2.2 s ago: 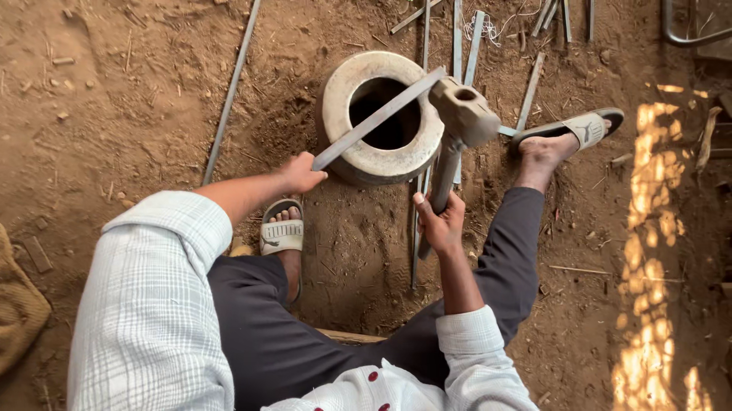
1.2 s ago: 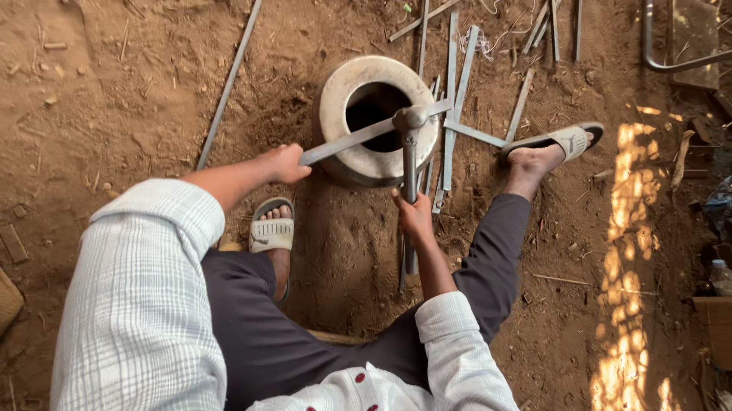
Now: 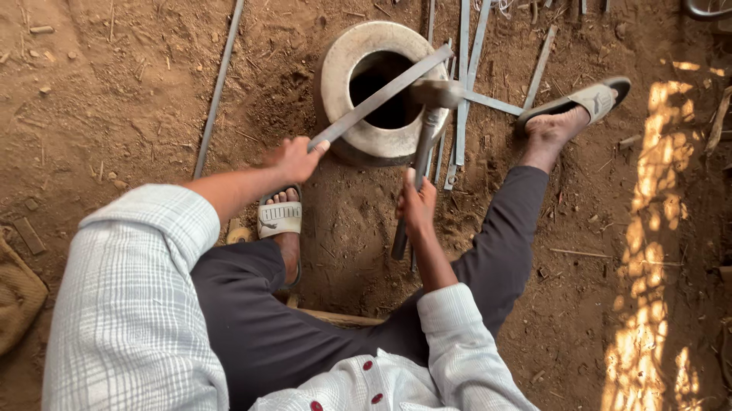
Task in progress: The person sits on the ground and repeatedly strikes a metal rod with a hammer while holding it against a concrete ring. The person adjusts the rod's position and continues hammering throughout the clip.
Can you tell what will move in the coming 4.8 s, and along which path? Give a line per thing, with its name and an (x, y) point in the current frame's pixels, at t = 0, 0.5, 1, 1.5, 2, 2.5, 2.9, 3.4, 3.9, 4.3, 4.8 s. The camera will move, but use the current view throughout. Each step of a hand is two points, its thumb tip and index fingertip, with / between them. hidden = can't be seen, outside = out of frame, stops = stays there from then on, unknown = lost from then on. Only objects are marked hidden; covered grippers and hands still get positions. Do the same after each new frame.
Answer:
steel sledge hammer: (424, 143) (506, 131) (524, 144) (513, 98) (543, 152) (422, 177) (424, 177) (422, 176) stops
left hand: (326, 144)/(311, 157) (331, 152)/(316, 166) (327, 146)/(310, 160) (329, 147)/(313, 162) (330, 143)/(313, 159) (329, 166)/(308, 158) (326, 172)/(310, 166) stops
right hand: (407, 170)/(403, 182) (456, 161)/(435, 162) (485, 195)/(460, 192) (469, 129)/(450, 129) (498, 201)/(467, 199) (411, 206)/(408, 220) (410, 203)/(408, 218) (397, 204)/(403, 215) (390, 205)/(399, 216) (390, 206)/(393, 212) (389, 206)/(399, 216)

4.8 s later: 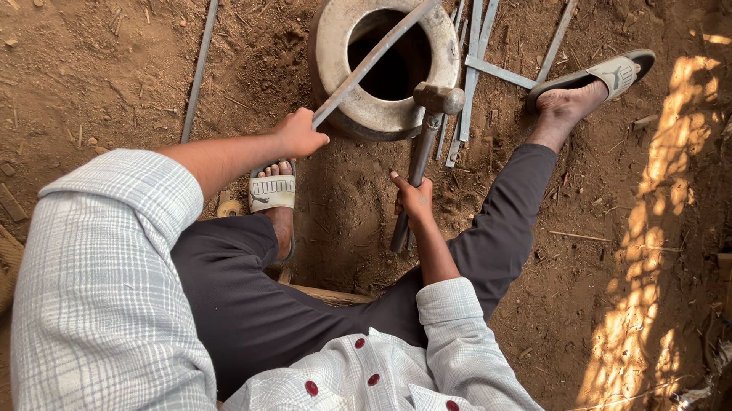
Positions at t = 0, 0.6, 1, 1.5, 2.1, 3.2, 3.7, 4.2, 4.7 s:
flat metal bar: (366, 65) (371, 72) (371, 72) (379, 73) (392, 65) (376, 67) (379, 66) (380, 66) (381, 76)
steel sledge hammer: (424, 145) (452, 125) (455, 85) (563, 126) (525, 117) (437, 147) stops
left hand: (326, 139)/(310, 127) (300, 139)/(297, 117) (305, 134)/(301, 104) (299, 130)/(298, 109) (303, 119)/(306, 87) (312, 146)/(307, 132) (315, 145)/(307, 131) (315, 145)/(308, 131) (310, 147)/(306, 126)
right hand: (393, 176)/(402, 187) (434, 163)/(418, 175) (420, 109)/(420, 129) (497, 184)/(473, 168) (478, 158)/(452, 153) (420, 174)/(416, 189) stops

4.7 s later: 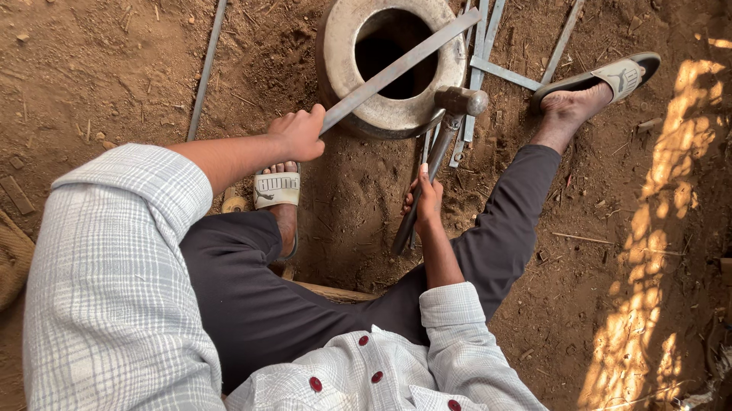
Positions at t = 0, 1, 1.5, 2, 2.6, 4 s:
left hand: (316, 144)/(312, 123) (325, 144)/(314, 132) (326, 146)/(316, 134) (320, 146)/(320, 135) (331, 148)/(317, 139) (321, 150)/(317, 148)

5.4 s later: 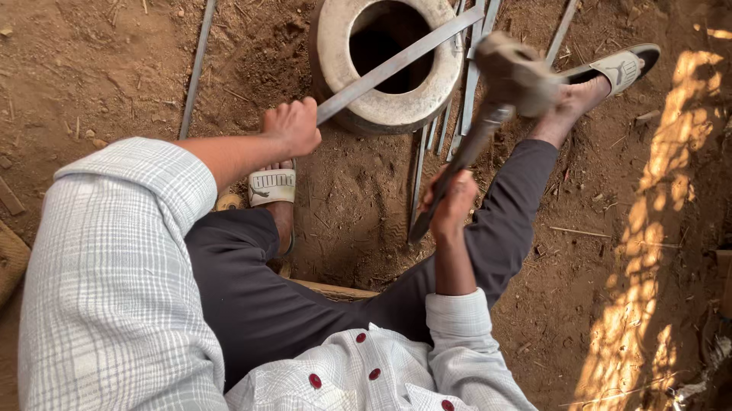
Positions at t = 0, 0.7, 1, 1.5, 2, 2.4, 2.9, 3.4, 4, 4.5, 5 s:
flat metal bar: (387, 70) (381, 52) (380, 61) (378, 53) (373, 52) (376, 56) (369, 75) (367, 81) (366, 81) (365, 82) (376, 73)
steel sledge hammer: (476, 137) (485, 107) (628, 182) (482, 94) (495, 138) (473, 131) (458, 133) (453, 135) (451, 137) (451, 138) (448, 146)
left hand: (304, 128)/(304, 118) (298, 115)/(293, 100) (298, 120)/(293, 94) (310, 126)/(299, 105) (307, 131)/(296, 112) (304, 132)/(295, 120) (319, 148)/(313, 140) (326, 146)/(320, 142) (333, 145)/(322, 143) (337, 137)/(321, 140) (336, 138)/(318, 138)
right hand: (465, 177)/(438, 181) (468, 161)/(448, 167) (550, 209)/(510, 176) (441, 130)/(435, 142) (460, 178)/(443, 184) (451, 174)/(434, 181) (445, 164)/(436, 183) (440, 161)/(431, 178) (438, 161)/(427, 179) stops

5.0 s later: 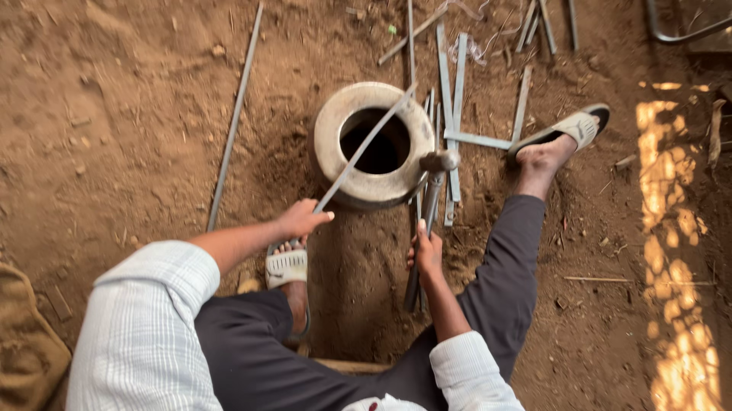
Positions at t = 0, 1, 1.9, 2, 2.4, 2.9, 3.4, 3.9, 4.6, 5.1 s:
flat metal bar: (356, 158) (361, 161) (366, 159) (363, 162) (367, 168) (361, 160) (361, 167) (363, 156) (364, 176) (364, 172)
steel sledge hammer: (430, 205) (429, 201) (396, 172) (401, 175) (468, 184) (433, 186) (421, 214) (418, 188) (482, 208) (433, 180)
left hand: (331, 216)/(316, 219) (322, 228)/(316, 217) (324, 228)/(319, 213) (323, 226)/(318, 212) (315, 227)/(314, 214) (312, 223)/(307, 208) (312, 231)/(306, 217) (313, 225)/(306, 209) (309, 233)/(308, 219) (311, 226)/(308, 210)
right hand: (422, 222)/(417, 242) (419, 218)/(415, 235) (400, 204)/(397, 218) (407, 214)/(401, 231) (439, 223)/(422, 220) (428, 221)/(418, 231) (418, 247)/(409, 247) (411, 214)/(408, 228) (455, 239)/(441, 224) (424, 211)/(419, 228)

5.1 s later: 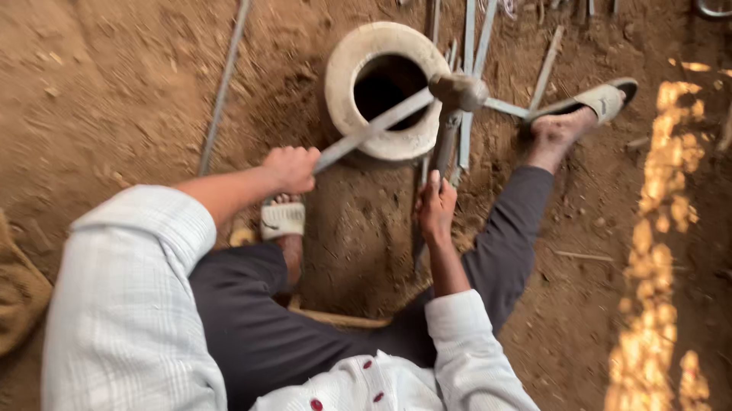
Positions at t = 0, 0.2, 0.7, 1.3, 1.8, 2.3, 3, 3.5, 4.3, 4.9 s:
flat metal bar: (372, 129) (373, 128) (370, 131) (369, 130) (364, 110) (359, 129) (361, 129) (363, 131) (363, 138) (366, 144)
steel sledge hammer: (446, 146) (425, 151) (444, 151) (469, 141) (452, 160) (442, 168) (439, 169) (437, 172) (435, 176) (433, 176)
left hand: (309, 181)/(308, 163) (308, 180)/(307, 164) (303, 173)/(304, 153) (301, 172)/(302, 155) (303, 173)/(300, 159) (319, 190)/(316, 190) (332, 197)/(318, 191) (329, 200)/(315, 190) (336, 189)/(323, 191) (331, 199)/(325, 193)
right hand: (432, 178)/(424, 196) (425, 175)/(421, 195) (440, 182)/(427, 200) (447, 174)/(439, 184) (445, 189)/(440, 210) (435, 192)/(429, 209) (431, 188)/(425, 207) (429, 186)/(424, 206) (425, 189)/(417, 207) (423, 190)/(416, 209)

